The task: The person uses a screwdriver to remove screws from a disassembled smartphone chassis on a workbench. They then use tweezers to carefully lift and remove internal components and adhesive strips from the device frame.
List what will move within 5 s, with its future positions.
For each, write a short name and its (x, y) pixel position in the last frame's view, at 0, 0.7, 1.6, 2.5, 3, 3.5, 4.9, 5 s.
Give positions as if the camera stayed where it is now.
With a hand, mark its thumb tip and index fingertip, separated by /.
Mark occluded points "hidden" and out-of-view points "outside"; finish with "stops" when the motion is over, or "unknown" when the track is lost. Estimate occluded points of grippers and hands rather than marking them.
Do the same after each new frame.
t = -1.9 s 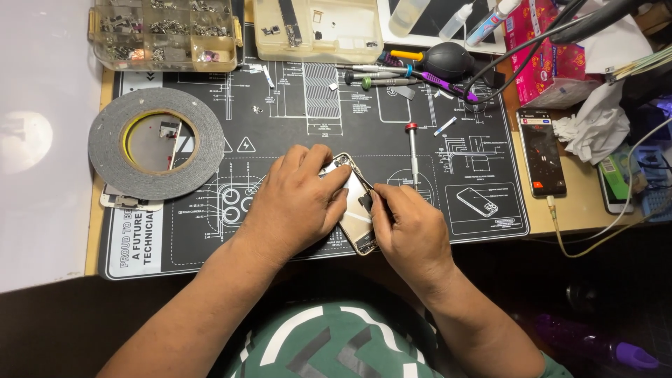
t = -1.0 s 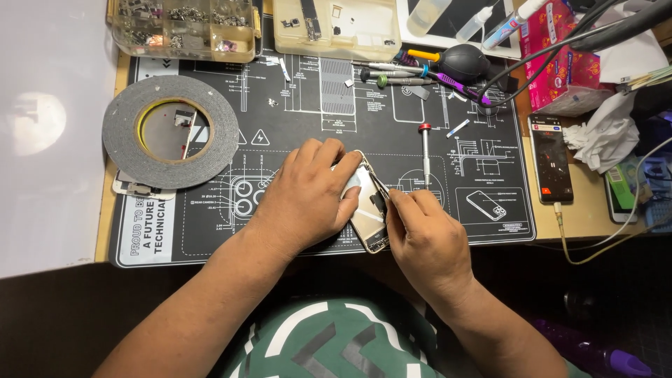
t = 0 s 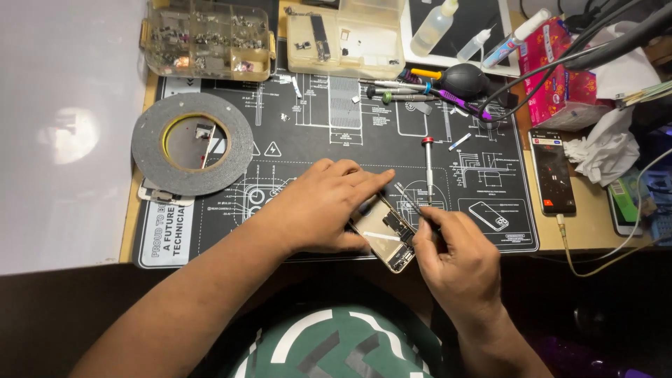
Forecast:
open gold smartphone chassis: (380, 229) (377, 201) stops
black metal tweezers: (422, 215) (372, 217) (369, 216) (370, 215) (372, 215) (370, 216) (375, 216) (377, 216)
left hand: (370, 251)/(393, 172) (352, 235)/(335, 160) (353, 233)/(339, 161) (356, 229)/(344, 192) stops
right hand: (425, 223)/(422, 209) (377, 223)/(375, 217) (373, 224)/(372, 214) (374, 225)/(370, 218) (375, 224)/(371, 218) (374, 223)/(369, 217) (377, 224)/(373, 219) (379, 223)/(375, 220)

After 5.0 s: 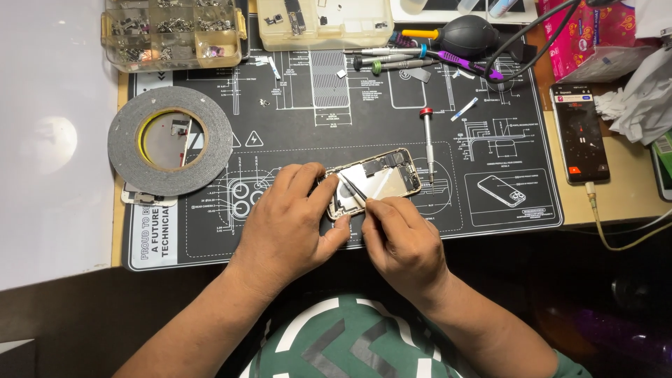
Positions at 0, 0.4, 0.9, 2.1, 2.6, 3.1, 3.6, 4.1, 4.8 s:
open gold smartphone chassis: (372, 183) (371, 183) (371, 183) (370, 183) (369, 183) (370, 183) (369, 182) (355, 166) (355, 166)
black metal tweezers: (366, 202) (362, 200) (372, 201) (404, 196) (400, 194) (402, 197) (408, 197) (459, 147) (454, 144)
left hand: (345, 217)/(331, 182) (349, 215)/(333, 180) (347, 218)/(334, 180) (347, 218)/(347, 169) (344, 221)/(340, 163) (345, 222)/(339, 162) (345, 220)/(333, 152) (305, 190)/(308, 141) (260, 173)/(286, 155)
right hand: (370, 209)/(365, 206) (365, 209)/(360, 204) (375, 209)/(368, 205) (408, 198)/(404, 195) (406, 193)/(402, 191) (408, 197)/(401, 194) (414, 197)/(411, 194) (462, 150)/(469, 144) (414, 171)/(422, 161)

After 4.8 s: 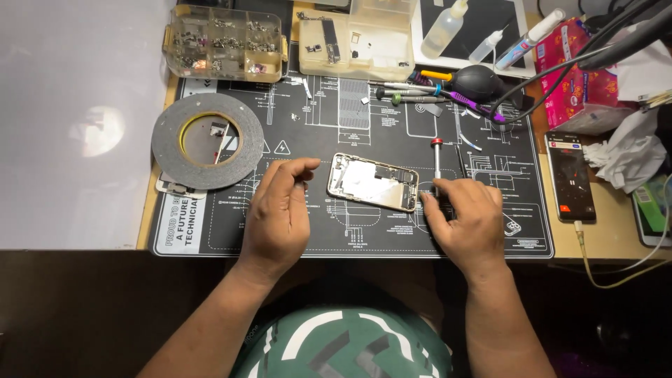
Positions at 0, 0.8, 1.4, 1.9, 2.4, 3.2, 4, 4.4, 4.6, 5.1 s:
narrow dark logic board: (330, 40) (330, 40) (330, 40) (330, 37) (334, 43) (371, 159) (365, 165) stops
left hand: (294, 179)/(319, 165) (295, 173)/(300, 185) (285, 173)/(291, 187) (302, 182)/(298, 188) (313, 187)/(309, 189) (295, 171)/(297, 177) (312, 175)/(309, 176) (318, 178)/(314, 177) (323, 183)/(318, 178) (336, 198)/(340, 179)
right hand: (425, 195)/(433, 186) (435, 145)/(439, 135) (383, 73)/(395, 69) (332, 64)/(345, 60) (347, 65)/(355, 64) (392, 169)/(390, 160) (386, 174)/(385, 167) stops

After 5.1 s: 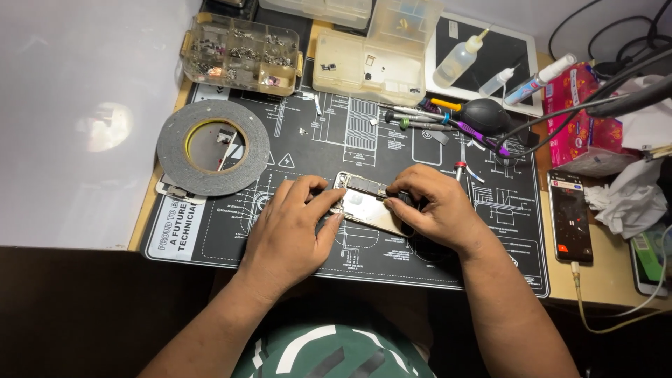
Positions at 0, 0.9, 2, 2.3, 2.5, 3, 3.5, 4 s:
open gold smartphone chassis: (375, 204) (377, 207) (366, 191) stops
black metal tweezers: hidden hidden (483, 217) (484, 216) (490, 214) (447, 160) (426, 178) (427, 178)
left hand: (335, 216)/(341, 197) (363, 231)/(360, 180) (367, 213)/(359, 175) stops
right hand: (391, 197)/(389, 190) (438, 179)/(425, 176) (469, 201)/(476, 211) (491, 185)/(493, 192) (490, 189)/(496, 181) (441, 165)/(439, 156) (413, 180)/(413, 173) (414, 179)/(413, 173)

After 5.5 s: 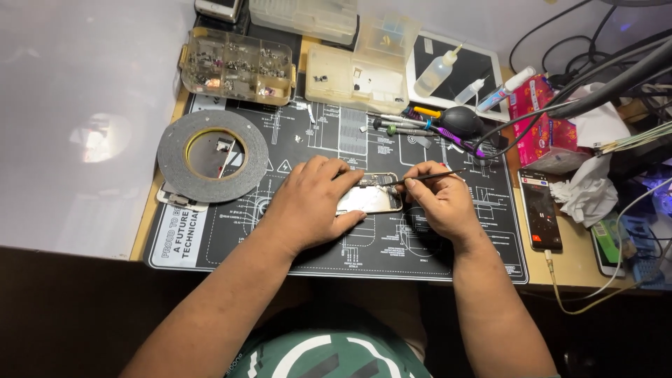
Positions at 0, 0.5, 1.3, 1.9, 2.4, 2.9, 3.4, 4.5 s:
open gold smartphone chassis: (360, 193) (361, 191) (360, 191) (361, 192) (359, 191) (356, 208) (346, 216) (344, 218)
black metal tweezers: (422, 177) (420, 177) (428, 178) (428, 170) (403, 172) (394, 200) (391, 227) (373, 228)
left hand: (362, 214)/(358, 176) (361, 212)/(356, 181) (363, 211)/(353, 178) (364, 210)/(359, 179) (364, 212)/(355, 183) (355, 226)/(356, 172) (352, 246)/(345, 201) (366, 252)/(345, 202)
right hand: (403, 180)/(400, 180) (407, 179)/(405, 175) (408, 182)/(407, 175) (411, 168)/(409, 166) (400, 170)/(391, 161) (397, 201)/(391, 200) (393, 227)/(383, 221) (383, 229)/(364, 211)

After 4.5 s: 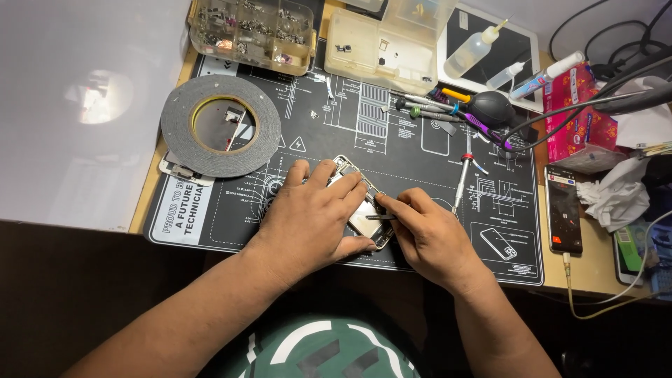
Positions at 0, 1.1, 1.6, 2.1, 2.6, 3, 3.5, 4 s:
open gold smartphone chassis: (357, 204) (354, 203) (353, 203) (357, 204) (357, 205) (357, 207) (358, 232) (359, 239)
black metal tweezers: (386, 217) (380, 215) (379, 216) (379, 218) (379, 221) (382, 225) (423, 199) (432, 215)
left hand: (379, 243)/(360, 188) (315, 188)/(301, 125) (330, 206)/(324, 159) (359, 212)/(356, 170) (358, 210)/(355, 170) (358, 210)/(353, 168) (344, 227)/(366, 188) (342, 232)/(368, 196)
right hand: (397, 219)/(379, 199) (390, 216)/(378, 195) (389, 217)/(378, 194) (392, 217)/(377, 195) (391, 219)/(378, 195) (391, 219)/(381, 194) (451, 227)/(428, 213) (410, 210)/(404, 202)

